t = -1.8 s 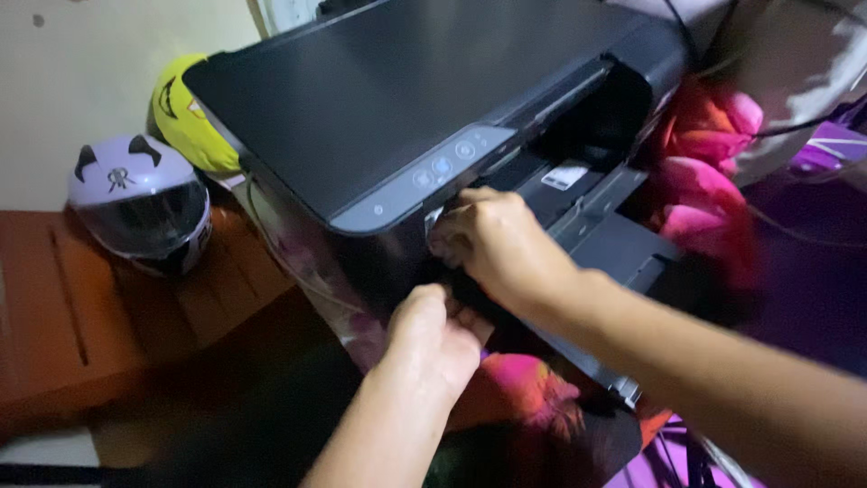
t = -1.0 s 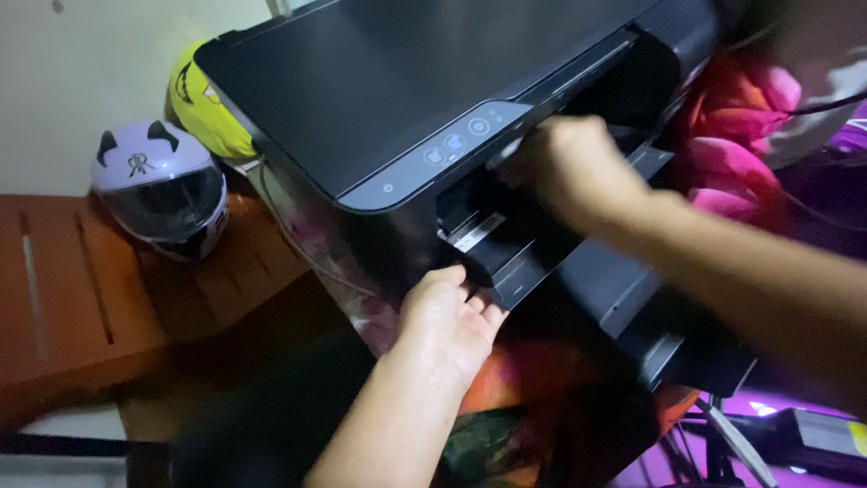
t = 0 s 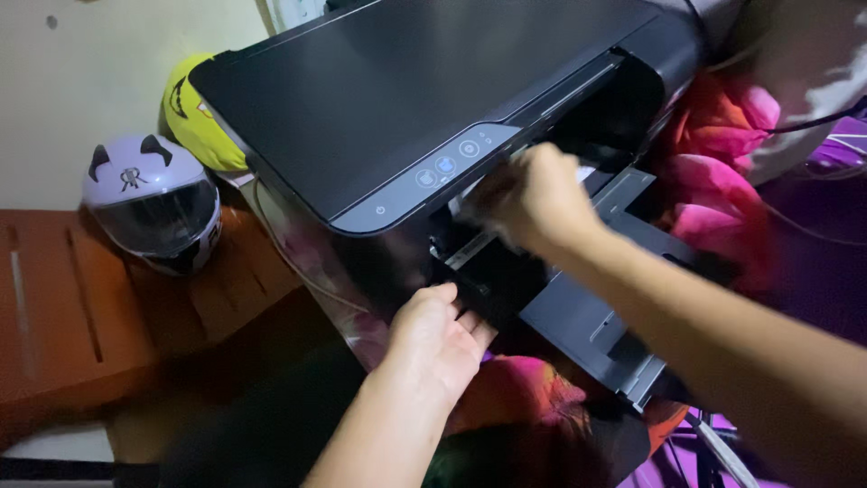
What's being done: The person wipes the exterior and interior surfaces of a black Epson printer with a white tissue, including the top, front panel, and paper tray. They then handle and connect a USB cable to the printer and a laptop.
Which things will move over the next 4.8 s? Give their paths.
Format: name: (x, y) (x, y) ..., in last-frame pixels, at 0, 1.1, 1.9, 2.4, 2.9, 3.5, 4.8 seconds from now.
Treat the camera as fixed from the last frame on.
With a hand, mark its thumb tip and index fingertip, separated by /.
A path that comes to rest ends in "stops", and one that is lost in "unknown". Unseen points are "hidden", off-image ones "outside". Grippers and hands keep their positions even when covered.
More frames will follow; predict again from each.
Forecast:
white tissue: (470, 207) (440, 254) (443, 247) (439, 241) (444, 254) (575, 150) (495, 225)
black printer front panel flap: (528, 255) (561, 224) (566, 225) (564, 227) (565, 225) (536, 239) (507, 278)
right hand: (487, 211)/(484, 200) (452, 259)/(444, 248) (458, 256)/(443, 232) (453, 260)/(443, 246) (471, 277)/(447, 264) (582, 163)/(577, 156) (511, 241)/(500, 236)

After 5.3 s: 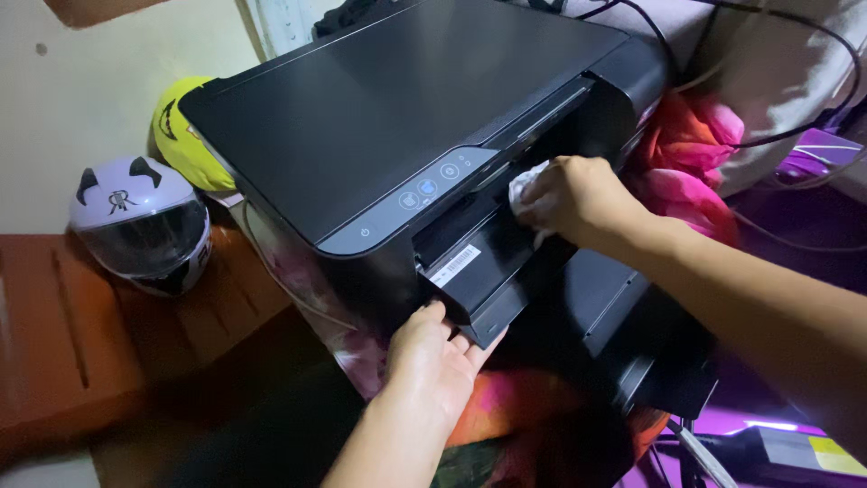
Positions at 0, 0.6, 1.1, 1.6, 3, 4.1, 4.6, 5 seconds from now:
white tissue: (528, 194) (536, 214) (543, 206) (458, 253) (424, 258) (624, 245) (581, 247) (555, 230)
black printer front panel flap: (515, 258) (513, 254) (514, 252) (556, 230) (544, 229) (524, 247) stops
right hand: (535, 226)/(519, 221) (532, 211)/(538, 217) (545, 210)/(537, 185) (467, 251)/(465, 227) (440, 276)/(430, 264) (635, 203)/(607, 201) (586, 246)/(570, 212) (571, 229)/(568, 214)

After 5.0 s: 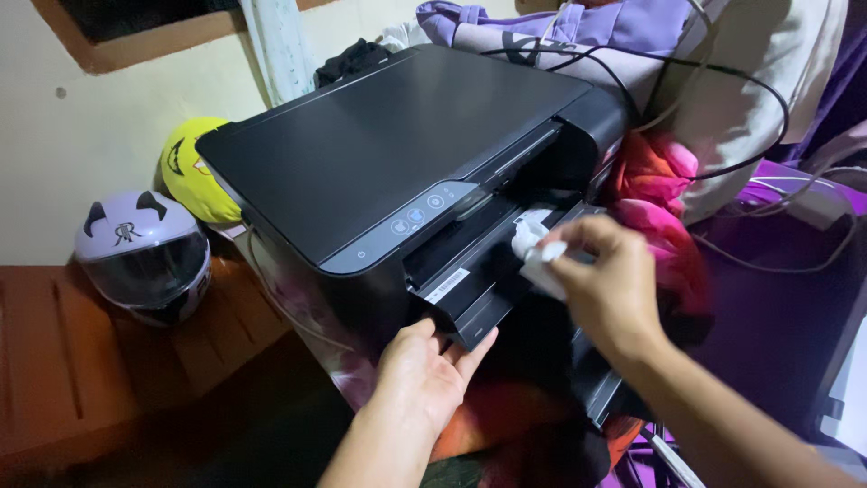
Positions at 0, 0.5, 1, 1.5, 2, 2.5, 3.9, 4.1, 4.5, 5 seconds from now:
white tissue: (536, 255) (529, 263) (510, 299) (467, 356) (459, 373) (454, 368) (563, 245) (593, 217) (557, 250) (566, 246)
left hand: (430, 314)/(453, 302) (429, 317)/(451, 307) (430, 319)/(453, 310) (430, 317)/(452, 311) (429, 316)/(448, 321) (431, 319)/(443, 323) (429, 315)/(450, 306) (426, 325)/(447, 319) (429, 320)/(452, 308) (434, 320)/(457, 308)
right hand: (551, 254)/(548, 240) (528, 274)/(542, 238) (536, 318)/(510, 287) (495, 347)/(465, 337) (486, 366)/(453, 356) (487, 365)/(454, 351) (582, 246)/(558, 240) (606, 225)/(588, 218) (580, 246)/(552, 243) (587, 254)/(560, 242)

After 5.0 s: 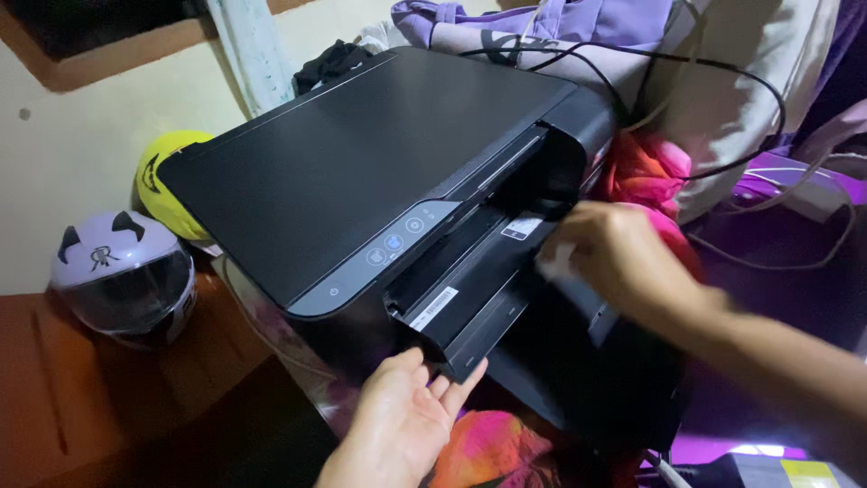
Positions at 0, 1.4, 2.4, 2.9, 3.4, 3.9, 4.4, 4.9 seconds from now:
white tissue: (558, 259) (545, 301) (430, 287) (489, 218) (560, 188) (553, 195) (531, 207) (523, 191)
black printer front panel flap: (492, 282) (490, 234) (479, 235) stops
left hand: (422, 344)/(447, 328) (392, 301)/(418, 268) (408, 237)/(399, 197) (426, 246)/(413, 196) (428, 246)/(413, 203) (431, 242)/(417, 197) (432, 242)/(418, 202) (425, 258)/(410, 211)
right hand: (581, 266)/(551, 255) (559, 306)/(547, 245) (445, 297)/(438, 274) (482, 229)/(493, 212) (555, 180)/(548, 192) (539, 211)/(545, 202) (504, 213)/(507, 202) (516, 197)/(519, 179)

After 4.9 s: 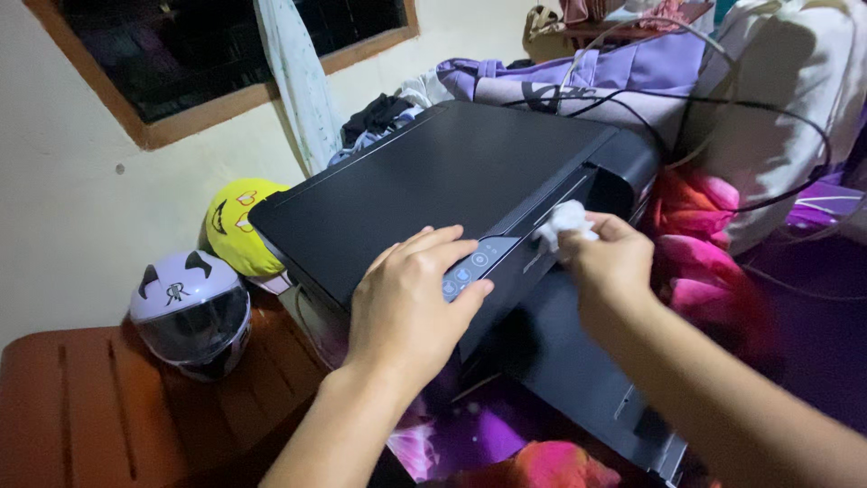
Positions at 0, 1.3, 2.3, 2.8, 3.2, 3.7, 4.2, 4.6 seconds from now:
white tissue: (565, 225) (457, 261) (493, 190) (446, 177) (305, 228) (233, 225) (231, 231) (277, 251)
left hand: (484, 287)/(469, 246) (434, 343)/(398, 263) (415, 359)/(346, 254) (307, 272)/(276, 236) (276, 258)/(224, 238) (245, 255)/(213, 222) (261, 277)/(236, 224) (325, 300)/(238, 238)
right hand: (558, 231)/(560, 214) (465, 277)/(443, 239) (489, 202)/(485, 171) (444, 178)/(443, 156) (326, 230)/(310, 210) (245, 227)/(226, 214) (242, 227)/(225, 222) (293, 250)/(272, 236)

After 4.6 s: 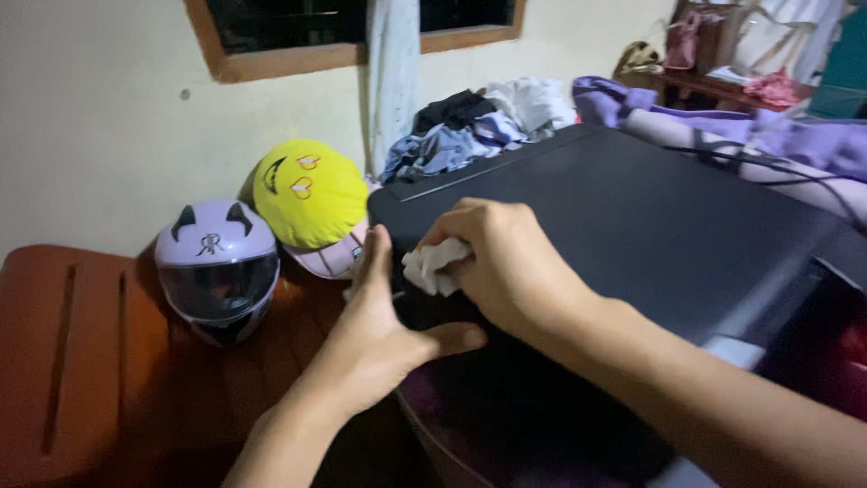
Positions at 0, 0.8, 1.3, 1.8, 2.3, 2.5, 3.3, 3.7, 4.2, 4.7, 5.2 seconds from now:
white tissue: (433, 266) (590, 385) (695, 272) (757, 217) (614, 245) (743, 193) (692, 212) (512, 331) (657, 337) outside outside
left hand: (479, 343)/(368, 228) (583, 430)/(430, 278) (535, 330)/(435, 264) (473, 281)/(379, 254) (459, 265)/(378, 239) (462, 264)/(379, 236) (480, 298)/(406, 282) (478, 311)/(414, 293) (483, 311)/(417, 293) outside outside
right hand: (453, 270)/(432, 246) (616, 403)/(585, 359) (716, 282)/(703, 249) (783, 219)/(769, 201) (641, 260)/(640, 229) (749, 203)/(750, 178) (699, 227)/(707, 210) (545, 339)/(535, 305) (687, 352)/(684, 312) outside outside

